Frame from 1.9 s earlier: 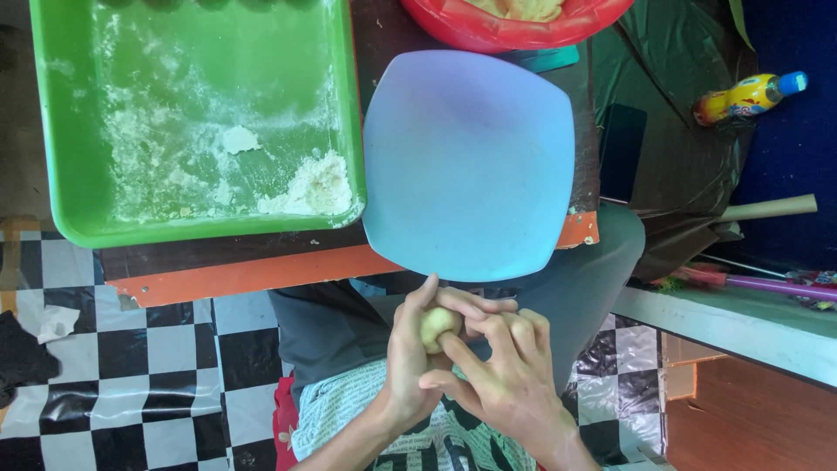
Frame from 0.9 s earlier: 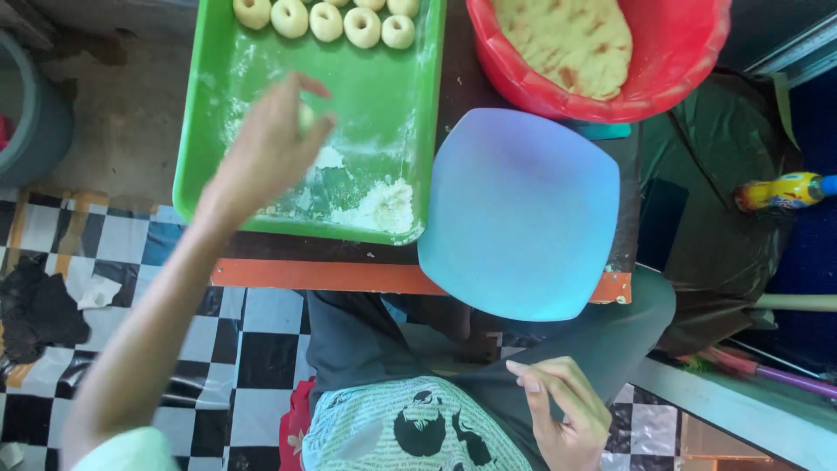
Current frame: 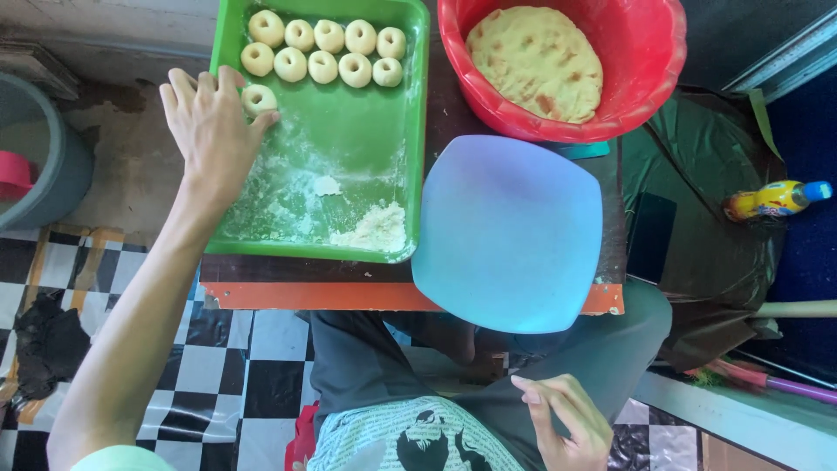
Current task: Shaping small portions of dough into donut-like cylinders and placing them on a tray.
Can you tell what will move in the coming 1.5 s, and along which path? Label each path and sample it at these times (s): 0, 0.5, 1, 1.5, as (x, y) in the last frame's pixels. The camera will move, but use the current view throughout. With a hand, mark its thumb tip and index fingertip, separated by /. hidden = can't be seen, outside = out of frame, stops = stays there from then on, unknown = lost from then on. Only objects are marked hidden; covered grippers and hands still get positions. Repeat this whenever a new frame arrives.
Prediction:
left hand: (273, 113)/(231, 87) (249, 109)/(231, 77) (264, 114)/(238, 70) (445, 315)/(437, 320)
right hand: (526, 394)/(518, 384) (526, 393)/(521, 382) (548, 392)/(549, 376) (665, 237)/(730, 230)

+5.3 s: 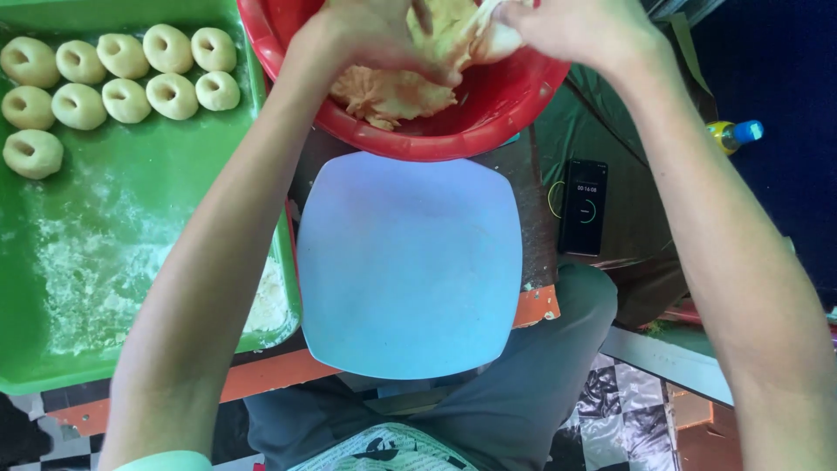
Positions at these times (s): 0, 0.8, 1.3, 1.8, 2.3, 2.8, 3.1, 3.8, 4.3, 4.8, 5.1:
small dough portion: (494, 37) (492, 27) (510, 28) (529, 30) (503, 34) (603, 189) (488, 315) (442, 436) (447, 409) (440, 424) (456, 409)
large dough mass: (408, 65) (402, 73) (417, 74) (409, 72) (411, 75) (418, 79) (423, 61) stops
left hand: (444, 91)/(420, 32) (483, 66)/(460, 48) (467, 64)/(459, 72) (475, 74)/(439, 67) (470, 79)/(441, 69) (500, 99)/(489, 32) (533, 171)/(539, 150) (424, 470)/(410, 431) (445, 445)/(432, 396) (438, 445)/(435, 404) (447, 435)/(447, 425)
right hand: (514, 8)/(526, 5) (481, 47)/(487, 16) (499, 21)/(509, 19) (492, 56)/(517, 48) (504, 25)/(509, 31) (638, 125)/(612, 142) (517, 290)/(480, 276) (436, 442)/(435, 400) (454, 422)/(476, 396) (451, 443)/(461, 450) (461, 435)/(470, 401)

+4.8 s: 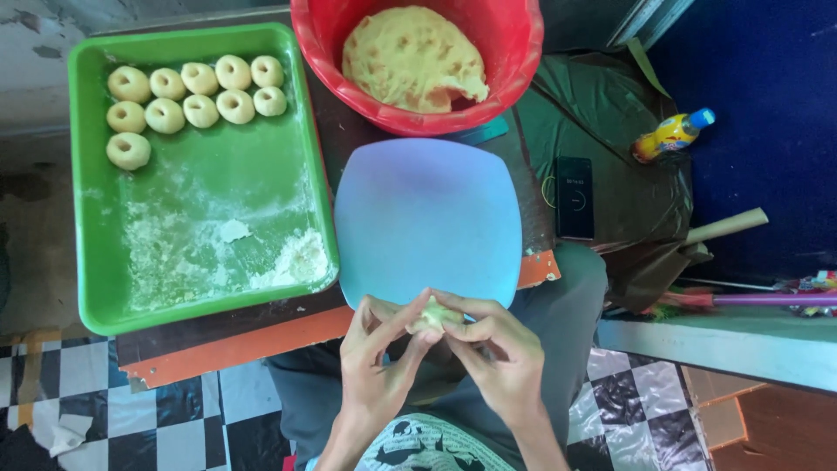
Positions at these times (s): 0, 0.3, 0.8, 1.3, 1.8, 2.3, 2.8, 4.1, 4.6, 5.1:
small dough portion: (435, 318) (448, 310) (443, 289) (426, 282) (425, 294) (432, 288) (435, 306) (432, 306) (423, 303) (431, 311)
left hand: (435, 338)/(430, 298) (442, 332)/(440, 313) (435, 307)/(428, 278) (420, 309)/(403, 266) (421, 319)/(407, 306) (425, 313)/(404, 297) (422, 318)/(422, 294) (428, 322)/(417, 283) (426, 324)/(410, 286) (421, 323)/(421, 300)
right hand: (445, 336)/(453, 334) (454, 336)/(460, 303) (458, 316)/(463, 299) (448, 312)/(455, 285) (438, 312)/(443, 298) (435, 307)/(440, 302) (433, 326)/(444, 293) (444, 338)/(451, 321) (432, 338)/(438, 333) (433, 333)/(446, 312)

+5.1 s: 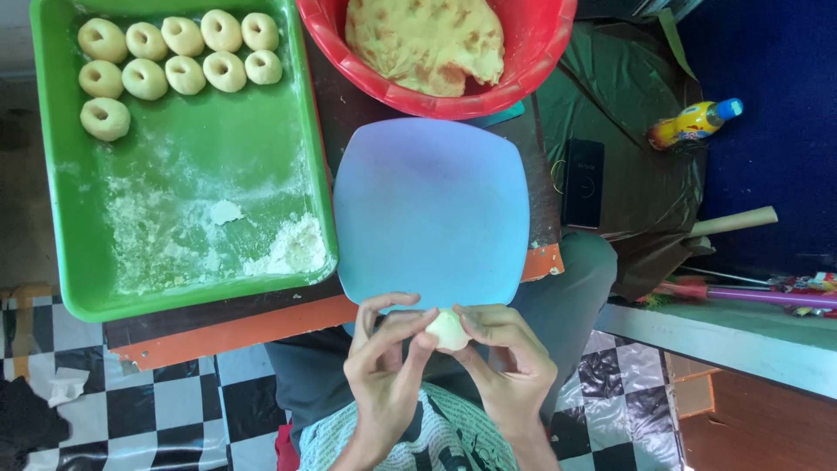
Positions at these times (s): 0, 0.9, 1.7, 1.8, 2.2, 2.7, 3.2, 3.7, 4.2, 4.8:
small dough portion: (447, 328) (433, 315) (446, 321) (443, 320) (439, 326) (454, 328) (442, 327) (445, 333) (455, 321) (436, 316)
left hand: (437, 343)/(437, 317) (441, 343)/(422, 306) (444, 341)/(417, 308) (439, 338)/(419, 307) (442, 345)/(431, 312) (441, 342)/(443, 315) (442, 349)/(426, 309) (448, 348)/(440, 316) (444, 351)/(439, 310) (424, 331)/(419, 310)
right hand: (447, 349)/(463, 330) (441, 352)/(451, 329) (459, 346)/(468, 330) (456, 349)/(466, 330) (449, 354)/(461, 341) (452, 338)/(456, 310) (454, 348)/(462, 319) (449, 353)/(466, 347) (458, 343)/(474, 332) (444, 338)/(449, 305)

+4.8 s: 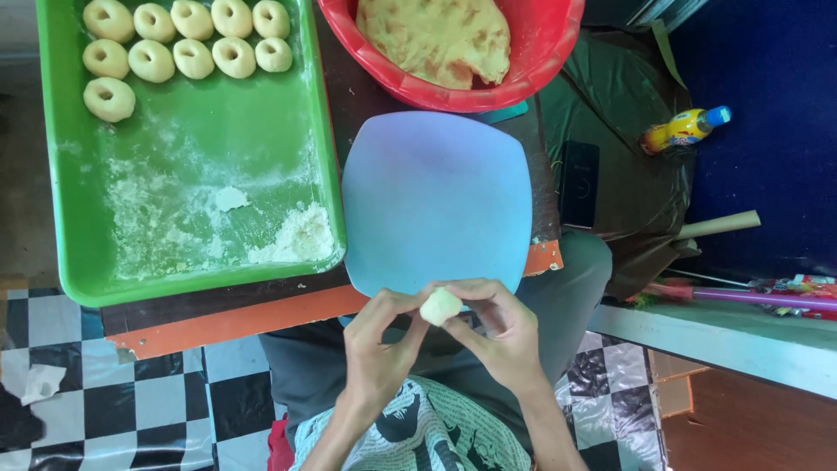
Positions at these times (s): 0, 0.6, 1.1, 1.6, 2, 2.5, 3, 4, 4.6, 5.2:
small dough portion: (439, 306) (442, 249) (439, 244) (450, 250) (459, 255) (455, 259) (451, 262) (454, 261) (416, 221) (424, 227)
left hand: (427, 321)/(424, 300) (434, 303)/(438, 294) (453, 310)/(443, 302) (457, 304)/(441, 297) (459, 306)/(445, 297) (456, 305)/(443, 295) (453, 309)/(448, 297) (458, 311)/(452, 298) (453, 304)/(449, 295) (457, 300)/(448, 295)
right hand: (446, 328)/(453, 296) (455, 268)/(438, 250) (421, 281)/(429, 232) (371, 199)/(380, 128) (454, 320)/(455, 256) (366, 197)/(371, 122) (452, 326)/(449, 256) (451, 326)/(452, 255) (393, 239)/(398, 167) (398, 249)/(415, 179)

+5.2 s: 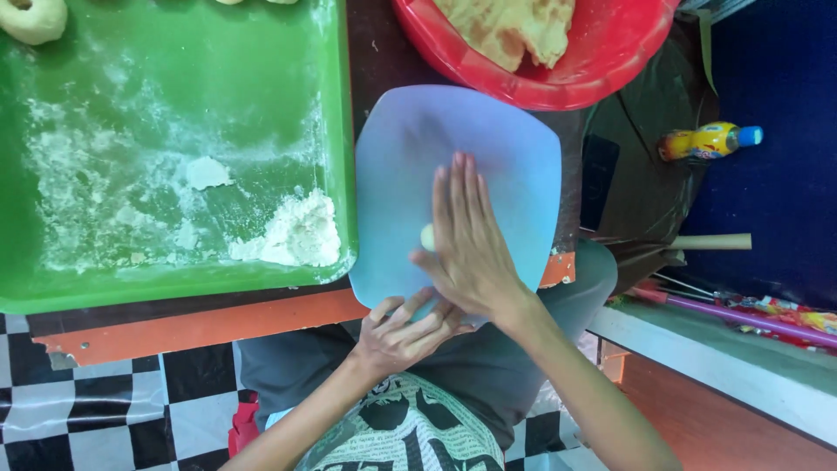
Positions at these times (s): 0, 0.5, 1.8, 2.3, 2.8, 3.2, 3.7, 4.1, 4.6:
small dough portion: (443, 234) (438, 229) (472, 273) (469, 274) (466, 274) (463, 263) (459, 248) (461, 195) (463, 245)
left hand: (466, 319)/(455, 311) (455, 328)/(456, 311) (456, 321)/(449, 312) (460, 318)/(450, 311) (451, 319)/(452, 315) (456, 316)/(448, 309) (451, 315)/(443, 313) (459, 309)/(452, 300) (447, 313)/(443, 310)
right hand: (410, 258)/(438, 172) (411, 253)/(432, 155) (458, 332)/(452, 264) (364, 164)/(383, 68) (451, 332)/(444, 264) (365, 151)/(378, 71) (435, 300)/(434, 227) (383, 210)/(398, 129) (425, 288)/(427, 217)

